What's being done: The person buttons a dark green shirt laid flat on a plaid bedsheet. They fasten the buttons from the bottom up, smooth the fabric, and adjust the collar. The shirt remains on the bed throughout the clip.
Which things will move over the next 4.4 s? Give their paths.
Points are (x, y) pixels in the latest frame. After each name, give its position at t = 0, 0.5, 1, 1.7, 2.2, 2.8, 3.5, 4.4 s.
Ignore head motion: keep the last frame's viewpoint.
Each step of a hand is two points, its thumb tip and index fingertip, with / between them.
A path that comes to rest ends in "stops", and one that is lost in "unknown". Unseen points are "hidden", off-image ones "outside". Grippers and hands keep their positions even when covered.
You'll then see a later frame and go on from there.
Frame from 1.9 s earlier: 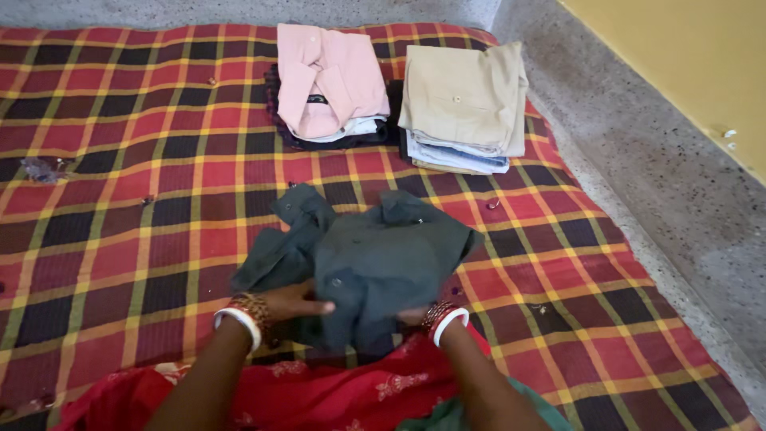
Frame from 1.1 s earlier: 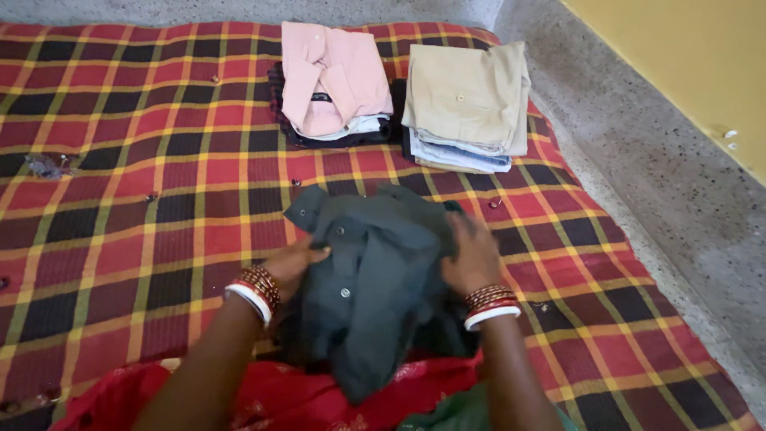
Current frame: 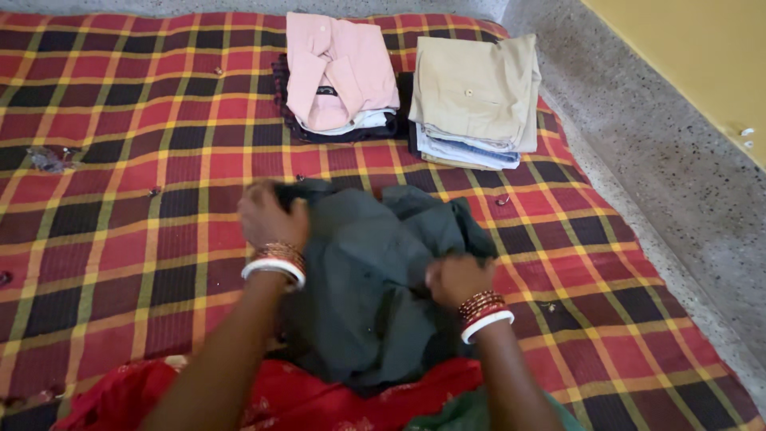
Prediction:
left hand: (299, 202)/(269, 184) (322, 315)/(333, 313) (379, 255)/(377, 252) (387, 254)/(388, 257) (394, 260)/(394, 255) (396, 257)/(395, 252) (330, 212)/(314, 212) (369, 265)/(362, 262)
right hand: (432, 275)/(430, 276) (400, 316)/(394, 321) (429, 278)/(432, 282) (405, 258)/(402, 256) (401, 261)/(404, 263) (401, 260)/(401, 264) (459, 240)/(462, 235) (390, 275)/(385, 272)

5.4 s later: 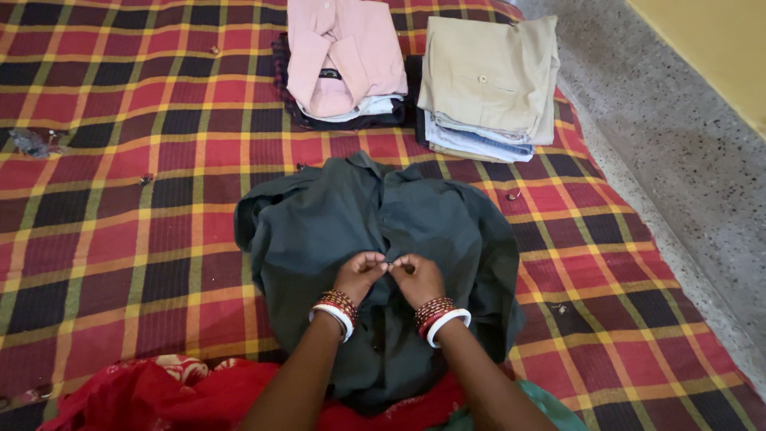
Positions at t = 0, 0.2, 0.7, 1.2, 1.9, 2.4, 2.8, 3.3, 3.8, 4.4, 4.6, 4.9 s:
dark green shirt: (379, 271) (380, 270) (381, 270) (382, 268) (383, 268) (378, 271) (384, 245) (360, 245) (366, 241) stops
left hand: (385, 265)/(385, 259) (385, 265)/(386, 263) (384, 266)/(384, 265) (389, 272)/(383, 260) (387, 267)/(386, 258) (308, 240)/(293, 220) (284, 147)/(256, 127) (333, 311)/(305, 252) (357, 254)/(353, 250) stops
right hand: (391, 267)/(396, 267) (393, 267)/(397, 268) (393, 265)/(394, 270) (393, 265)/(391, 267) (396, 268)/(399, 261) (449, 271)/(480, 260) (503, 190)/(511, 180) (410, 310)/(415, 309) (374, 255)/(369, 250) stops

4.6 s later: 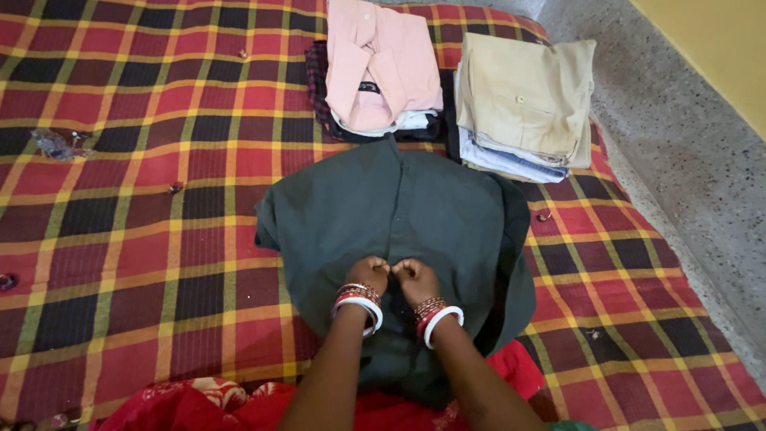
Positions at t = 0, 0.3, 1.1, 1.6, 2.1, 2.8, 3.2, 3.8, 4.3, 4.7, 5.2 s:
dark green shirt: (395, 253) (394, 252) (413, 283) (428, 295) (430, 272) (424, 278) (421, 268) (429, 305) (402, 408) outside outside
red cloth with white floral print: (275, 407) (275, 407) (275, 407) (275, 407) (275, 407) (275, 407) (275, 407) (275, 407) (275, 407) (355, 415) outside
left hand: (386, 266)/(384, 265) (389, 267)/(386, 265) (410, 305)/(392, 297) (400, 297)/(392, 296) (402, 284)/(401, 284) (408, 287)/(404, 283) (405, 286)/(401, 283) (400, 293)/(398, 284) (362, 318)/(338, 300) (369, 402)/(351, 367) outside/(399, 385)
right hand: (395, 268)/(395, 271) (398, 264)/(398, 267) (428, 305)/(422, 305) (413, 304)/(409, 296) (412, 290)/(411, 284) (415, 290)/(419, 286) (424, 283)/(419, 284) (425, 297)/(427, 292) (452, 329)/(450, 311) (464, 390)/(458, 364) (433, 415)/(428, 357)

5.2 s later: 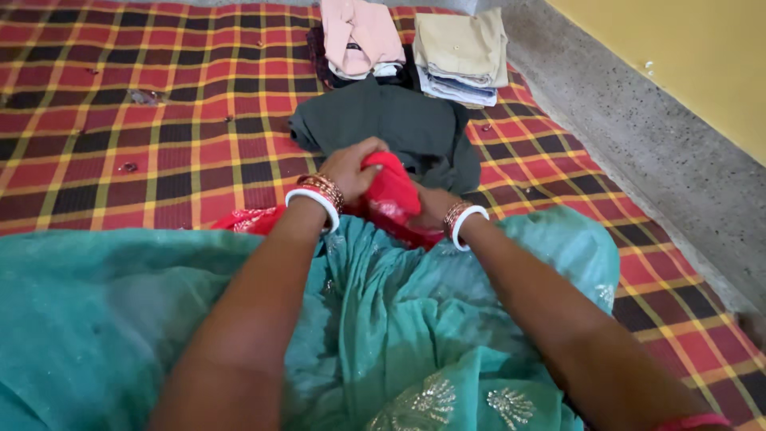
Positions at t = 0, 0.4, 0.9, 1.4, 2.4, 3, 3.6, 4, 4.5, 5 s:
red cloth with white floral print: (383, 198) (391, 175) (413, 154) (412, 154) (395, 138) (392, 153) (360, 177) (347, 177) (379, 154) (387, 141)
left hand: (381, 176)/(384, 153) (278, 158)/(274, 151) (272, 107)/(284, 98) (279, 103)/(268, 100) (237, 47)/(229, 26) (256, 67)/(252, 60) (286, 74)/(282, 68) (291, 80)/(291, 79) (263, 92)/(261, 87) (221, 89)/(217, 73)
right hand: (412, 219)/(404, 187) (503, 162)/(493, 135) (581, 121)/(571, 117) (560, 129)/(558, 129) (561, 115)/(552, 108) (541, 135)/(540, 126) (517, 165)/(519, 160) (505, 180)/(511, 173) (512, 168)/(521, 157) (575, 160)/(585, 143)

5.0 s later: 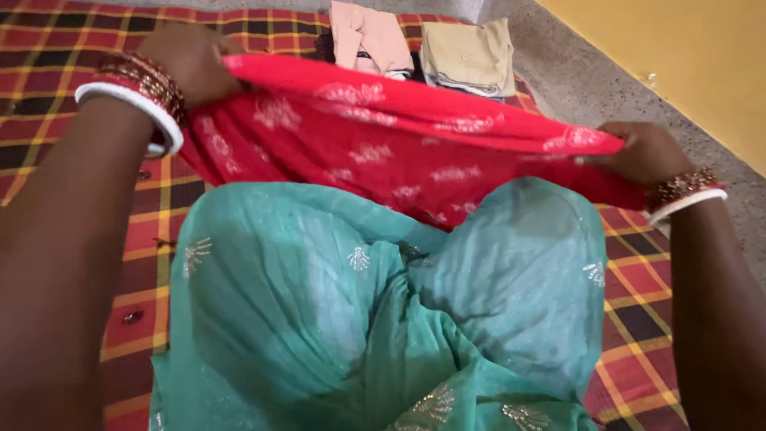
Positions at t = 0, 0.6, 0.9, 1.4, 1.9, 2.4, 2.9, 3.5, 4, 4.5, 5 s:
red cloth with white floral print: (401, 138) (393, 173) (394, 251) (397, 249) (395, 268) (391, 279) (385, 267) stops
left hand: (245, 81)/(242, 65) (265, 173)/(252, 146) (296, 209)/(271, 238) (316, 279)/(322, 260) (351, 290)/(318, 289) (349, 252)/(339, 250) (365, 196)/(359, 194) (312, 136)/(316, 132) (368, 176)/(367, 185) (337, 167)/(347, 170) (330, 170)/(330, 171)
right hand: (582, 162)/(592, 146) (603, 188)/(593, 197) (588, 227)/(588, 241) (522, 274)/(497, 249) (507, 284)/(515, 296) (416, 253)/(413, 256) (441, 199)/(446, 188) (442, 144)/(440, 143) (410, 194)/(427, 203) (449, 160)/(444, 167) (452, 198)/(465, 191)

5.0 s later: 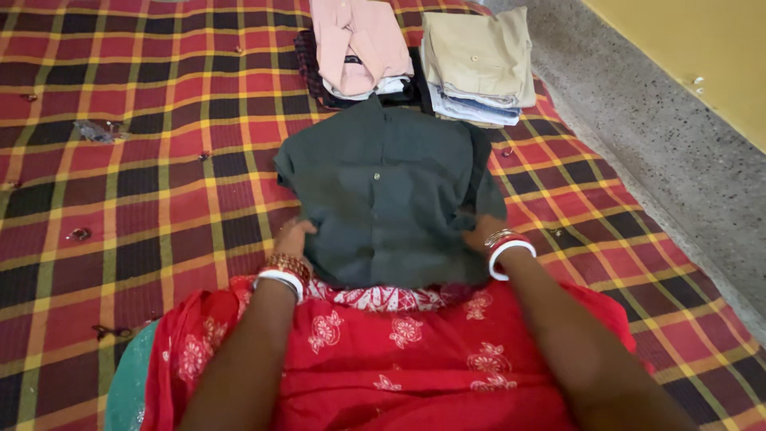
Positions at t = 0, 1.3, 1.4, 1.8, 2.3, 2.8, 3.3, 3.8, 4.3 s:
left hand: (313, 220)/(314, 215) (316, 248)/(325, 227) (308, 241)/(310, 236) (329, 247)/(327, 244) (372, 262)/(368, 254) (374, 262)/(372, 262) (378, 239)/(378, 240) stops
right hand: (462, 235)/(477, 223) (443, 241)/(430, 230) (446, 244)/(441, 241) (445, 241)/(447, 241) (401, 276)/(392, 278) (387, 264)/(383, 262) (391, 241)/(386, 239) stops

